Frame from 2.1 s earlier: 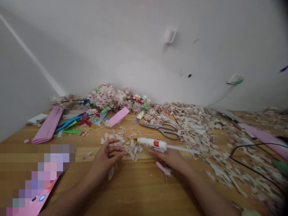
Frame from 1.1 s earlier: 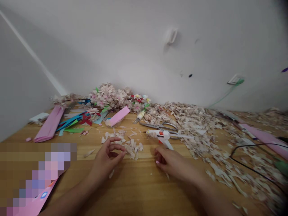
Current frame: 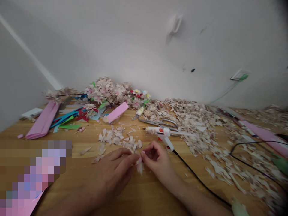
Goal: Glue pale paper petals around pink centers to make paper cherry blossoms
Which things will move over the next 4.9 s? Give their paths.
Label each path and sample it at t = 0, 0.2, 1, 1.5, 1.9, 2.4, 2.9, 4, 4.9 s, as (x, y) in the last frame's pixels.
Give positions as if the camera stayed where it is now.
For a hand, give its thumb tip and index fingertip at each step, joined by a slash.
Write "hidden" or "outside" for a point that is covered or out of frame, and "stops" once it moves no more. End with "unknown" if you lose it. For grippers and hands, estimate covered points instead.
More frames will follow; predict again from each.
paper blossom with pink rolled center: (140, 164) (140, 164) (141, 162) (141, 162) (141, 161) (141, 161) (141, 161) (141, 161) (140, 174)
left hand: (130, 164)/(139, 157) (129, 165)/(138, 156) (129, 169)/(139, 159) (129, 170)/(140, 159) (129, 171)/(140, 160) (128, 171)/(140, 160) (128, 171)/(141, 160) (129, 169)/(139, 156) (109, 140)/(111, 131)
right hand: (141, 152)/(146, 154) (141, 152)/(145, 154) (141, 150)/(146, 152) (141, 149)/(147, 152) (142, 149)/(147, 152) (141, 149)/(147, 152) (141, 150)/(146, 152) (142, 148)/(147, 151) (139, 164)/(138, 162)

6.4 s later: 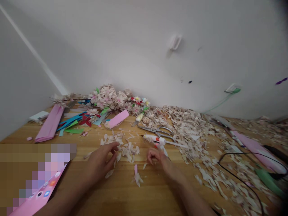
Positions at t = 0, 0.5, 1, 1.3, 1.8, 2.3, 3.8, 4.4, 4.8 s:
paper blossom with pink rolled center: (137, 175) (137, 175) (137, 175) (137, 175) (137, 175) (137, 175) (132, 171) (125, 172) (124, 176)
pale paper petal: hidden hidden (132, 156) (131, 157) (129, 158) (128, 156) (117, 162) (119, 161) (120, 160)
left hand: (116, 152)/(119, 145) (116, 152)/(118, 143) (129, 158)/(125, 149) (129, 158)/(124, 150) (130, 159)/(127, 150) (127, 154)/(123, 147) (110, 166)/(117, 153) (114, 165)/(118, 155) (114, 164)/(117, 156)
right hand: (158, 151)/(152, 165) (145, 158)/(141, 160) (140, 159)/(132, 158) (140, 155)/(135, 148) (133, 159)/(133, 152) (135, 156)/(134, 150) (136, 171)/(135, 171) (131, 176)/(130, 176) (133, 173)/(129, 175)

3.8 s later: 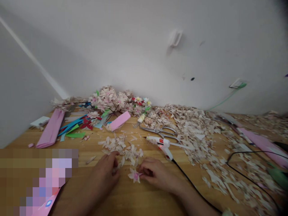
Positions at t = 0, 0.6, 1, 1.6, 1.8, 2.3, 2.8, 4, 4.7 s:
white hot glue gun: (161, 142) (161, 142) (161, 142) (161, 142) (161, 142) (161, 142) (161, 142) (152, 166) (151, 165)
paper blossom with pink rolled center: (135, 176) (129, 177) (128, 182) (127, 187) stops
pale paper petal: (120, 166) (122, 165) (123, 164) (122, 162) (123, 162) hidden hidden (124, 158) (124, 158)
left hand: (113, 171)/(119, 157) (117, 169)/(121, 159) (117, 169)/(119, 160) (119, 165)/(119, 158) (121, 164)/(119, 155) (129, 174)/(132, 161) (129, 185)/(138, 176) (126, 157)/(118, 146) (126, 157)/(118, 146)
right hand: (140, 175)/(139, 176) (135, 181)/(134, 181) (137, 178)/(133, 180) (139, 184)/(133, 182) (136, 183)/(135, 179) (139, 179)/(132, 176) (170, 159)/(176, 165) (144, 170)/(150, 171) (144, 168)/(151, 171)

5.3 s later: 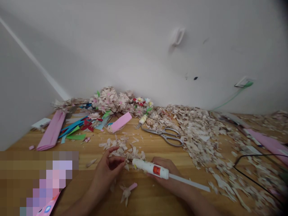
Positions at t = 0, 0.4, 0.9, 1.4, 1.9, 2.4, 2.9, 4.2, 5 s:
white hot glue gun: (154, 170) (154, 169) (164, 148) (165, 146) stops
paper blossom with pink rolled center: (128, 190) (128, 190) (128, 190) (128, 190) (128, 191) (139, 177) (141, 179) (141, 179) (141, 174)
pale paper petal: (126, 161) (125, 161) (126, 161) (124, 158) (121, 156) (126, 165) (138, 183) (138, 181) hidden
left hand: (127, 161)/(118, 148) (127, 161)/(119, 148) (127, 162)/(120, 147) (124, 159)/(119, 145) (121, 157)/(114, 144) (124, 164)/(119, 147) (131, 179)/(135, 160) (129, 187)/(136, 164) (124, 183)/(131, 158)
right hand: (148, 172)/(152, 175) (148, 171)/(153, 175) (158, 151)/(157, 149) unknown

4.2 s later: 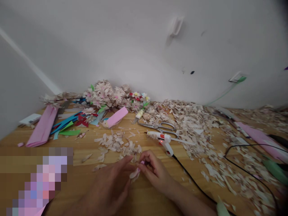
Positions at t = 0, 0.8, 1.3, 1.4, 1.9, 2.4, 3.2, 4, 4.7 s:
paper blossom with pink rolled center: (137, 172) (137, 167) (137, 166) (136, 166) (137, 167) (141, 163) (131, 179) stops
left hand: (125, 180)/(131, 157) (120, 177)/(127, 152) (118, 178)/(129, 157) (119, 182)/(129, 158) (121, 184)/(129, 157) (119, 159)/(119, 141) (95, 134)/(96, 133) (111, 157)/(123, 146) (111, 158)/(124, 148)
right hand: (139, 164)/(140, 164) (142, 159)/(143, 160) (142, 158)/(144, 159) (142, 158)/(143, 160) (142, 159)/(143, 160) (139, 157)/(140, 157) (136, 164)/(135, 171) (139, 157)/(134, 153) (140, 157)/(132, 151)

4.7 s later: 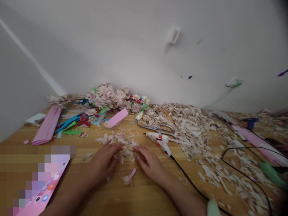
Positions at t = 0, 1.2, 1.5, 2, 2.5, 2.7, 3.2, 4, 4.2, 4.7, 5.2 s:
pale paper petal: hidden (127, 152) (130, 152) (130, 157) (131, 162) (129, 163) (129, 159) (131, 160) (130, 162) (130, 160) hidden
left hand: (112, 157)/(124, 147) (118, 156)/(126, 145) (118, 150)/(121, 140) (125, 155)/(127, 143) (130, 163)/(132, 147) (130, 161)/(130, 144) (130, 160)/(124, 140) (131, 164)/(126, 144) (132, 163)/(127, 145) (130, 160)/(123, 142) (123, 150)/(117, 138)
right hand: (139, 156)/(132, 150) (131, 160)/(126, 150) (131, 155)/(132, 147) (134, 161)/(133, 152) (133, 168)/(133, 159) (131, 170)/(133, 160) (129, 163)/(134, 156) (133, 159)/(137, 154) (133, 159)/(138, 154) (133, 158)/(137, 155) (204, 137)/(208, 134)

